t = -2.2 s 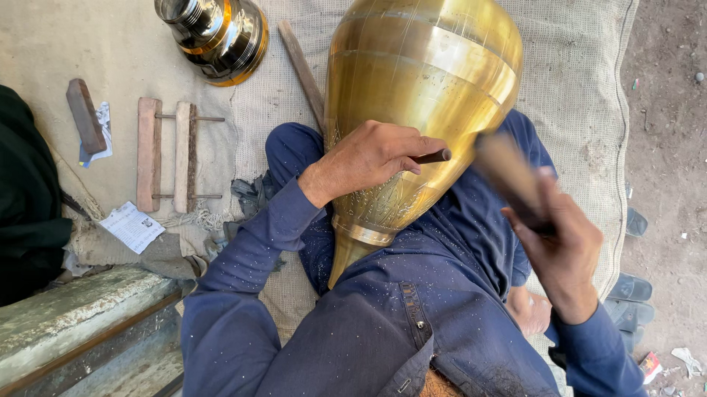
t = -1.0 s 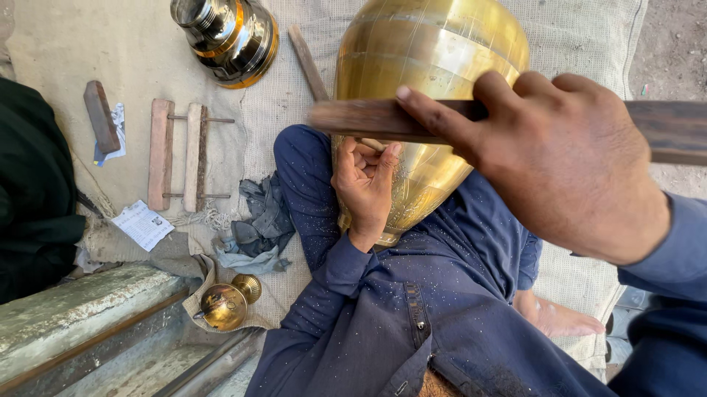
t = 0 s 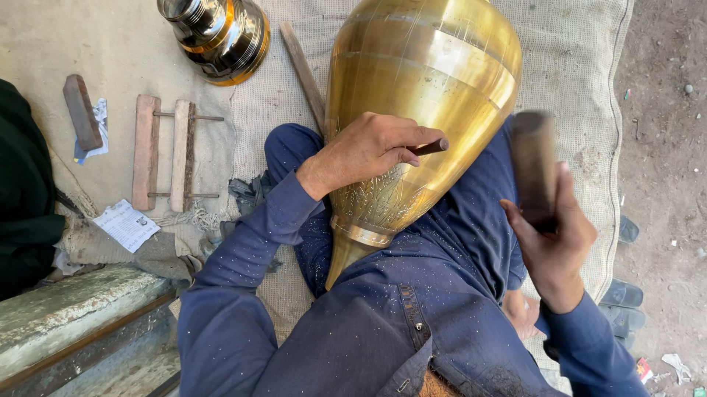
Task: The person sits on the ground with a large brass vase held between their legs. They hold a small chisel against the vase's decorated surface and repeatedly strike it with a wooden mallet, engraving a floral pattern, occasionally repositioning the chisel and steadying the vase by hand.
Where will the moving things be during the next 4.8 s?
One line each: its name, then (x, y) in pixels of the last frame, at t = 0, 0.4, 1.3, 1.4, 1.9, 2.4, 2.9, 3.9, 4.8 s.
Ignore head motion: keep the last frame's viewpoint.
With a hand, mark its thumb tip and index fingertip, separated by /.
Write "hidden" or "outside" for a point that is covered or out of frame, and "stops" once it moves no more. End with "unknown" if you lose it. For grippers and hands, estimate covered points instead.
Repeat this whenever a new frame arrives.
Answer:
small metal chisel: (422, 150) (422, 147) (370, 131) (375, 128) (418, 129) (424, 143) (406, 122) (255, 190) (295, 253)
long dark wooden mallet stick: (537, 185) (561, 166) (484, 95) (523, 110) (528, 162) (571, 176) (550, 146) (567, 133) (528, 179)
left hand: (421, 165)/(447, 134) (419, 157)/(440, 128) (389, 135)/(365, 117) (391, 138)/(371, 112) (418, 147)/(427, 108) (422, 154)/(448, 129) (408, 139)/(407, 104) (260, 179)/(243, 171) (297, 246)/(283, 233)
right hand: (507, 205)/(568, 162) (511, 193)/(546, 160) (464, 106)/(401, 59) (476, 113)/(425, 67) (518, 196)/(529, 135) (521, 187)/(573, 155) (536, 164)/(540, 110) (539, 141)/(568, 142) (403, 36)/outside

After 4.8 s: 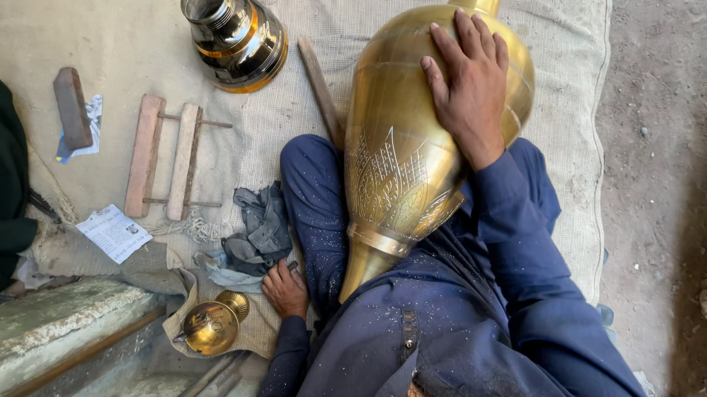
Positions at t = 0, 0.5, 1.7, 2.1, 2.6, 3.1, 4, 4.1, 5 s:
large brass vase: (426, 128) (428, 123) (427, 129) (434, 125) (430, 120) (426, 115) (415, 138) (416, 146) (422, 138)
small metal chisel: (291, 268) (299, 268) hidden hidden hidden (259, 251) (330, 243) (329, 248) (510, 172)
left hand: (293, 260)/(279, 246) (303, 264)/(290, 249) (301, 263)/(285, 249) (307, 258)/(287, 245) (304, 254)/(286, 241) (260, 228)/(261, 226) (336, 231)/(336, 248) (335, 233)/(335, 242) (424, 238)/(388, 199)
right hand: (425, 61)/(438, 26) (429, 49)/(458, 13) (419, 61)/(442, 24) (430, 54)/(451, 17) unknown

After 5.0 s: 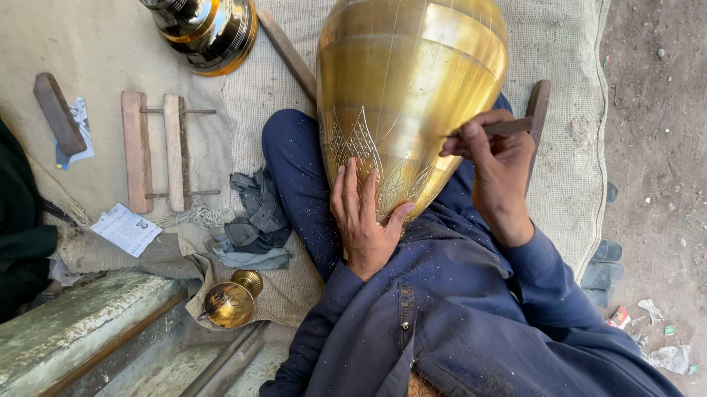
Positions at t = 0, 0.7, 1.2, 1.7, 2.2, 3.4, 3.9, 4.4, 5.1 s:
large brass vase: (402, 99) (402, 100) (402, 98) (402, 99) (403, 102) (401, 106) (401, 107) (401, 116) (401, 116)
small metal chisel: (489, 129) (465, 123) (451, 127) (433, 128) (433, 133) (435, 159) (438, 168) (484, 147) (470, 154)
left hand: (411, 203)/(372, 169) (413, 204)/(376, 171) (412, 205)/(375, 172) (412, 207)/(375, 173) (412, 208)/(375, 175) (410, 209)/(373, 177) (409, 210)/(372, 178) (411, 324)/(441, 327) (426, 335)/(459, 363)
right hand: (472, 123)/(466, 126) (458, 118)/(451, 117) (438, 125)/(445, 113) (418, 126)/(430, 115) (415, 130)/(428, 122) (416, 161)/(427, 147) (419, 169)/(428, 158) (468, 144)/(471, 137) (452, 138)/(465, 145)

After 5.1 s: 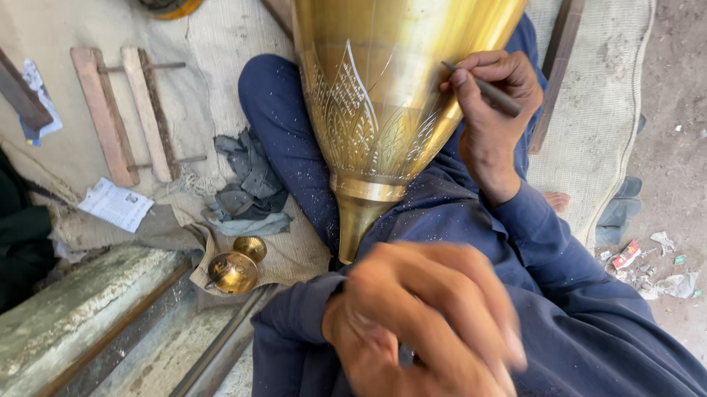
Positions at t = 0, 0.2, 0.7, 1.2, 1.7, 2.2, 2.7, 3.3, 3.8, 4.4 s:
small metal chisel: (483, 88) (479, 91) (475, 93) (474, 94) (467, 103) (455, 116) (471, 105) (476, 96) (462, 114) (448, 129)
left hand: (429, 341)/(472, 369) (428, 204)/(414, 209) (389, 175)/(376, 185) stops
right hand: (460, 70)/(476, 77) (458, 72)/(475, 79) (457, 73)/(471, 80) (455, 74)/(469, 82) (448, 83)/(463, 90) (436, 98)/(453, 102) (451, 85)/(467, 90) (456, 79)/(470, 83) (442, 95)/(456, 99) (427, 111)/(441, 114)

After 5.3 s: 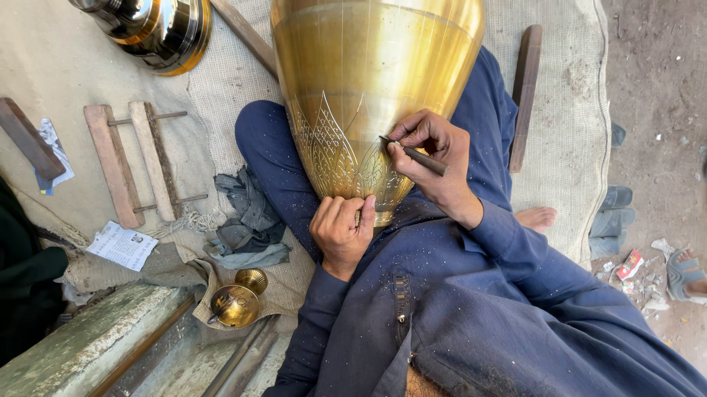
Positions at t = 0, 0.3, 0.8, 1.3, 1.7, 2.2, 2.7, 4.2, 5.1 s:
small metal chisel: (413, 154) (418, 137) (311, 111) (328, 45) (330, 28) (353, 25) (352, 26) (352, 37) (353, 46)
long dark wooden mallet stick: (525, 99) (525, 99) (522, 90) (562, 51) (536, 28) (509, 21) outside outside (489, 22)
left hand: (374, 196)/(363, 207) (383, 185)/(377, 180) (323, 112)/(314, 98) (347, 54)/(326, 28) (353, 39)/outside (365, 39)/outside (369, 37)/outside (369, 48)/outside (369, 59)/(343, 14)
right hand: (393, 145)/(405, 148) (417, 148)/(425, 152) (489, 88)/(514, 80) (518, 81)/(524, 93) (506, 59)/(534, 20) (493, 45)/outside outside (464, 25)/outside (455, 33)/outside

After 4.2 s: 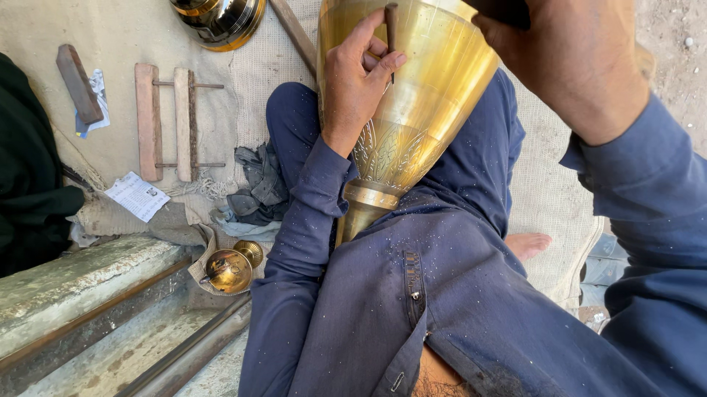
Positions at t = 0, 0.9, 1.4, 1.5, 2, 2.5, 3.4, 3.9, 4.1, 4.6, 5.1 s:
small metal chisel: (391, 42) (391, 50) (391, 53) (390, 53) (391, 61) (390, 62) (390, 67) (391, 69) (391, 69) (392, 75) (392, 79)
long dark wooden mallet stick: (530, 13) (509, 25) (513, 27) (523, 28) (511, 39) (508, 33) (503, 35) (496, 39) (504, 39) (502, 55) (512, 52)
left hand: (404, 55)/(389, 8) (402, 64)/(387, 20) (402, 64)/(385, 22) (403, 65)/(385, 24) (403, 69)/(385, 28) (402, 74)/(382, 33) (403, 79)/(383, 42) (405, 79)/(384, 41) (406, 79)/(384, 42) (406, 85)/(386, 52) (406, 88)/(385, 52)
right hand: (490, 40)/(498, 7) (481, 44)/(481, 11) (478, 48)/(481, 11) (479, 52)/(478, 13) (480, 56)/(476, 22) (473, 57)/(470, 17) (480, 65)/(476, 33) (466, 62)/(463, 17) (470, 66)/(463, 19) (470, 68)/(460, 14) (468, 71)/(457, 20)

